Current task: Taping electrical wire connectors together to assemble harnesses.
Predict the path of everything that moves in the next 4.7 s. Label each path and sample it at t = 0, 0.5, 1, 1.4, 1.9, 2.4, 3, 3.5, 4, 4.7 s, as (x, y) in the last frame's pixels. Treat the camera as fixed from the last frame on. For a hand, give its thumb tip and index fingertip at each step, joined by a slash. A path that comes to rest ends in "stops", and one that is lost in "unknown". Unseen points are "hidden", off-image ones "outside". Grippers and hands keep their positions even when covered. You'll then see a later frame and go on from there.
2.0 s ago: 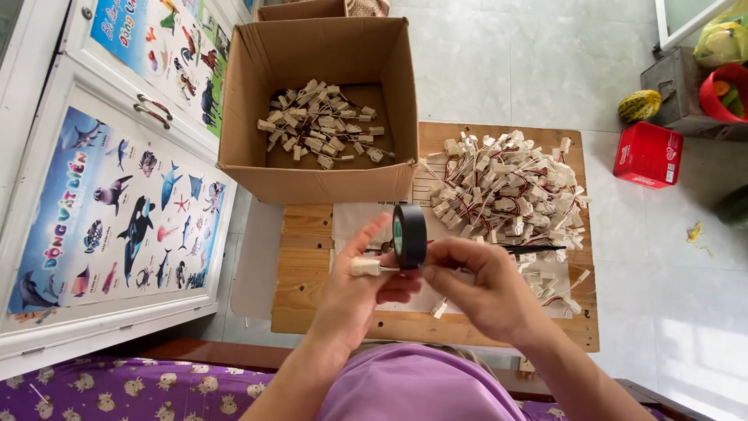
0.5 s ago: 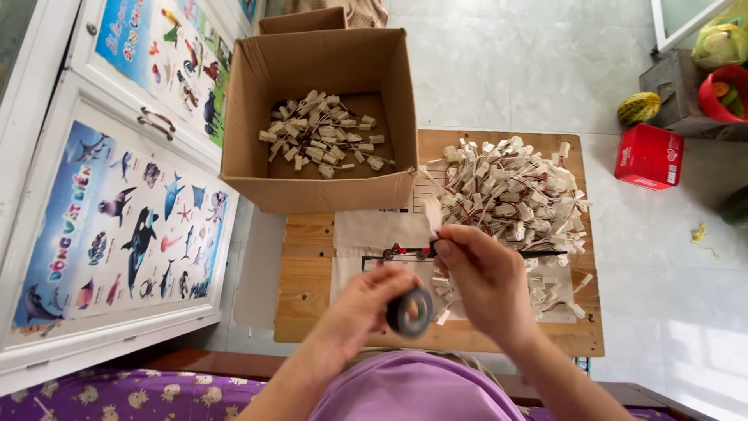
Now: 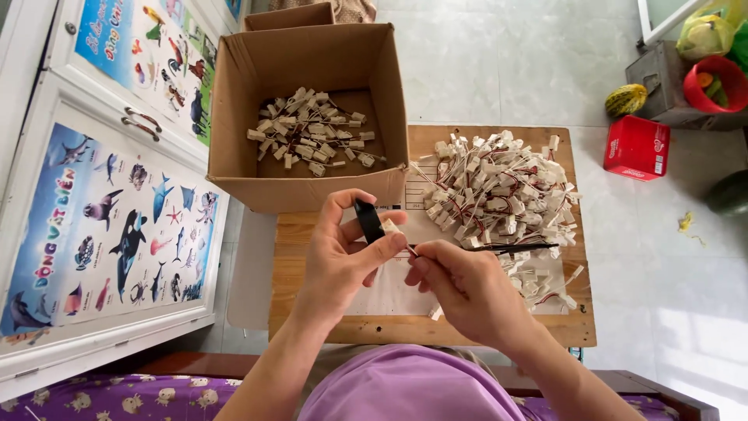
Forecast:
black electrical tape roll: (369, 222) (271, 133) (273, 177) (329, 242) (326, 263) (403, 292) (413, 284) (416, 282) (419, 278) (421, 227)
wire harness with white connectors: (411, 250) (337, 148) (272, 101) hidden hidden hidden hidden hidden hidden hidden
wire harness with white connectors: hidden hidden hidden (452, 249) (404, 248) (407, 253) (413, 254) stops
left hand: (397, 237)/(371, 205) (313, 126)/(275, 111) (305, 175)/(271, 157) (353, 245)/(330, 223) (349, 267)/(328, 244) (405, 296)/(352, 235) (411, 275)/(360, 231) (412, 263)/(362, 223) (413, 251)/(366, 213) (383, 259)/(418, 260)
right hand: (421, 266)/(415, 260) (484, 220)/(472, 189) (465, 290)/(464, 282) (458, 253)/(454, 258) (402, 252)/(399, 248) (416, 256)/(415, 255) (428, 270)/(427, 262) (432, 268)/(431, 262) (429, 270)/(429, 262) (432, 261)/(426, 262)

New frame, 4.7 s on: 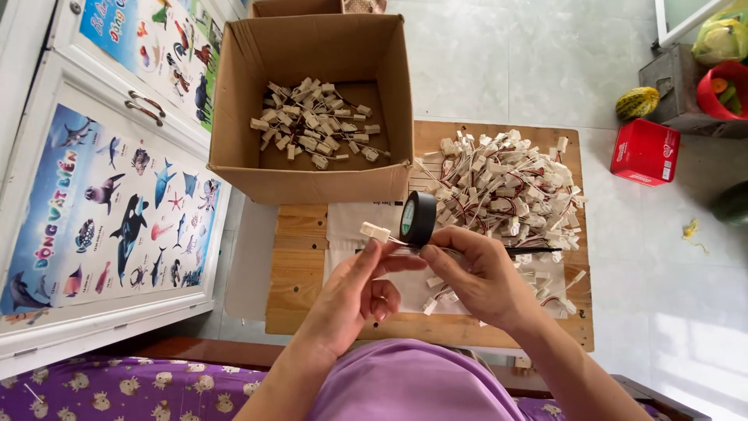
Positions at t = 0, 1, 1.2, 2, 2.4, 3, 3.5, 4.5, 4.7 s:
black electrical tape roll: (417, 219) (388, 242) (402, 252) (394, 262) (397, 302) (370, 251) (377, 220) (273, 182) (292, 218)
wire harness with white connectors: (411, 244) (394, 278) (401, 286) (404, 260) (406, 270) (405, 248) (412, 247) hidden hidden
wire harness with white connectors: hidden hidden hidden hidden hidden hidden hidden (479, 251) (466, 237)
left hand: (377, 249)/(413, 252) (396, 270)/(380, 222) (355, 233)/(379, 215) (399, 286)/(402, 229) (400, 273)/(403, 281) (373, 247)/(375, 232) (401, 236)/(387, 201) (302, 183)/(274, 161) (314, 219)/(293, 198)
right hand: (427, 253)/(421, 255) (416, 281)/(403, 281) (418, 287)/(407, 289) (404, 271)/(413, 256) (411, 274)/(409, 261) (417, 257)/(404, 252) (416, 269)/(405, 265) (477, 252)/(476, 239) (472, 239)/(460, 236)

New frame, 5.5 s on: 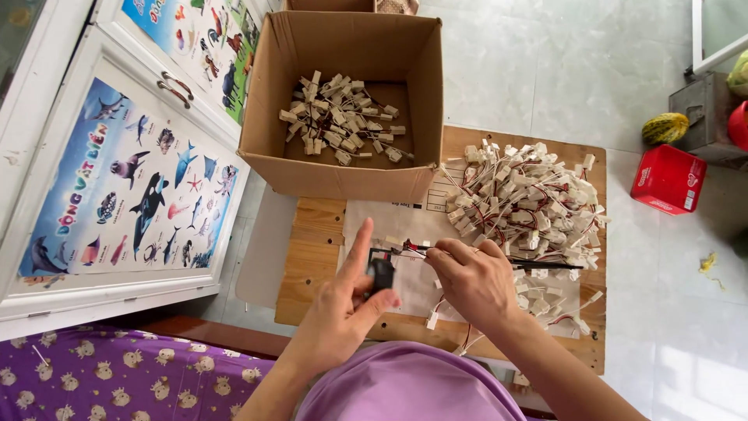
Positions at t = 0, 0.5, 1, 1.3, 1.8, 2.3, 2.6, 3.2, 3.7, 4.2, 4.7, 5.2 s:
black electrical tape roll: (380, 277) (369, 231) (379, 223) (368, 226) (432, 279) (435, 273) (432, 270) (441, 237) (447, 291) (434, 297) (430, 291) (431, 265)
wire harness with white connectors: (421, 248) (416, 251) (416, 251) (431, 254) (436, 252) (438, 250) (437, 251) (436, 259) (450, 262) (441, 267) (436, 274) (441, 260)
left hand: (391, 286)/(369, 230) (395, 239)/(359, 198) (398, 232)/(371, 191) (388, 238)/(359, 192) (435, 272)/(386, 215) (435, 255)/(389, 207) (431, 242)/(387, 201) (416, 243)/(440, 234) (439, 272)/(445, 247) (420, 239)/(425, 194) (408, 227)/(421, 198) (432, 275)/(436, 239)
right hand: (436, 269)/(430, 258) (431, 271)/(436, 261) (422, 260)/(419, 265) (437, 260)/(440, 271) (444, 256)/(443, 255) (448, 259)/(442, 251) (442, 266)/(449, 262) (451, 268)/(446, 271) (455, 257)/(450, 260) (443, 274)/(439, 276) (441, 278)/(435, 281) (441, 266)/(444, 258)

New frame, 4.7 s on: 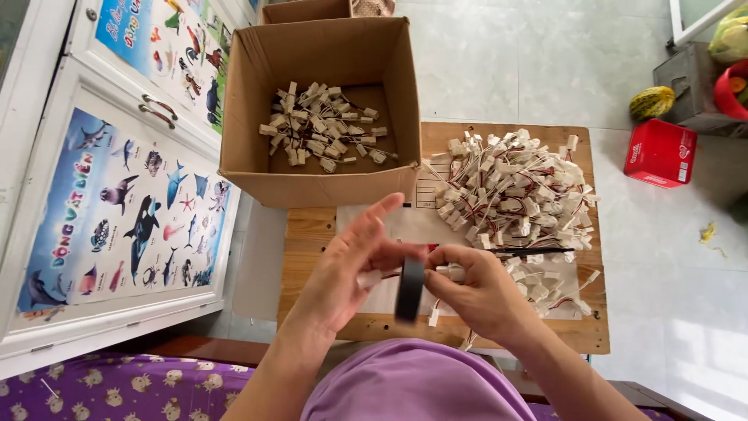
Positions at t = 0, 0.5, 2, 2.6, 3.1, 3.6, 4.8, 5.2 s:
black electrical tape roll: (409, 290) (408, 264) (386, 207) (255, 136) (271, 201) (396, 294) (423, 267) (423, 234)
wire harness with white connectors: (415, 272) (418, 258) (420, 233) hidden hidden hidden hidden hidden
wire harness with white connectors: (469, 339) (469, 339) (469, 339) (464, 318) (406, 247) (414, 248) stops
left hand: (377, 230)/(392, 200) (410, 274)/(411, 238) (411, 222)/(395, 187) (272, 131)/(242, 114) (284, 204)/(262, 180) (398, 296)/(358, 224) (420, 244)/(359, 216) (407, 269)/(425, 273)
right hand: (421, 275)/(417, 279) (418, 263)/(421, 256) (421, 244)/(417, 240) (474, 328)/(466, 320) (411, 254)/(396, 241) (422, 256)/(418, 238) (434, 259)/(432, 251) (437, 250)/(439, 246)

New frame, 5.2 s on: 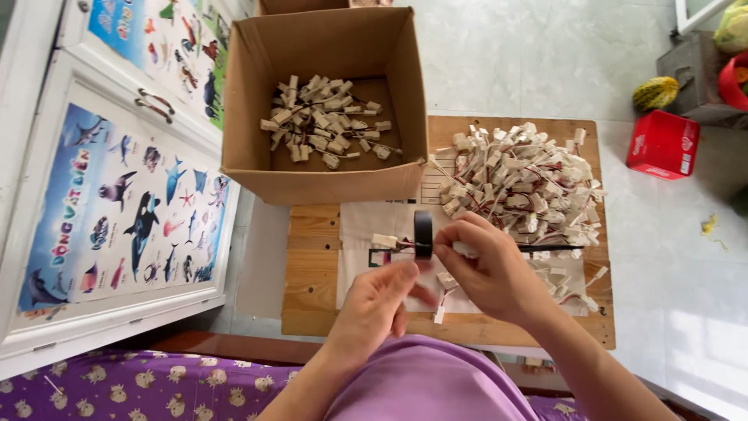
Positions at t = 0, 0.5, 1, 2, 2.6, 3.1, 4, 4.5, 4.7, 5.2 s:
black electrical tape roll: (423, 235) (422, 242) (426, 247) (418, 248) (407, 316) (398, 286) (243, 127) (355, 197) (405, 218) (361, 214)
wire harness with white connectors: (418, 246) (421, 268) (419, 274) (412, 255) (415, 281) (439, 250) (305, 110) hidden hidden hidden
wire harness with white connectors: hidden hidden hidden hidden hidden hidden hidden (469, 185) (468, 196) (416, 226)
left hand: (408, 271)/(426, 273) (414, 254)/(416, 237) (402, 253)/(399, 229) (414, 274)/(396, 227) (405, 277)/(419, 278) (400, 273)/(406, 267) (267, 109)/(239, 111) (389, 207)/(366, 178) (436, 230)/(413, 199) (380, 224)/(368, 199)
right hand: (438, 250)/(440, 247) (439, 282)/(438, 275) (433, 275)/(433, 276) (429, 270)/(427, 271) (431, 290)/(422, 269) (467, 246)/(451, 229) (460, 155)/(457, 150) (475, 177)/(466, 184) (480, 190)/(470, 193) (416, 232)/(413, 229)

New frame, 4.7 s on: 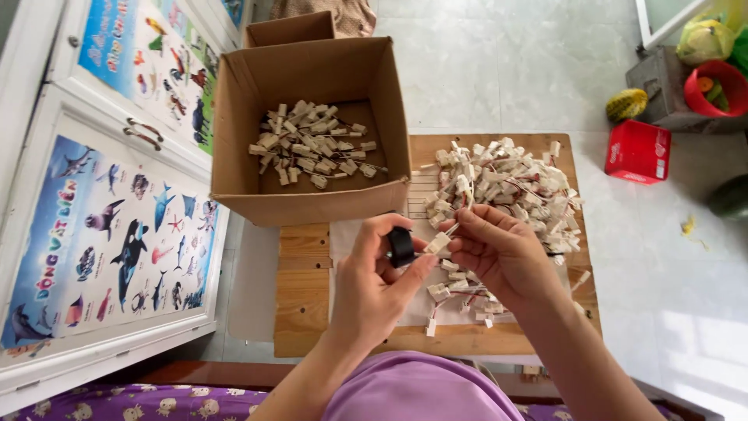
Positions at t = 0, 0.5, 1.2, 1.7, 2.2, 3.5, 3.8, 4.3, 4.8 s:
black electrical tape roll: (400, 247) (357, 242) (416, 300) (417, 288) (417, 287) (413, 284) (414, 283) (415, 283) (408, 258)
wire harness with white connectors: (460, 221) (411, 250) (419, 263) (421, 261) (421, 262) (416, 260) (417, 260) (418, 261) (416, 287)
left hand: (430, 257)/(407, 227) (375, 251)/(363, 226) (420, 297)/(370, 238) (420, 282)/(370, 231) (417, 268)/(369, 223) (407, 266)/(360, 227) (409, 266)/(361, 224) (411, 263)/(361, 218) (393, 272)/(392, 243)
right hand: (471, 213)/(462, 217) (412, 255)/(408, 252) (424, 269)/(426, 268) (430, 270)/(426, 262) (429, 270)/(429, 264) (425, 271)/(422, 264) (424, 271)/(422, 265) (427, 276)/(427, 266) (428, 293)/(424, 285)

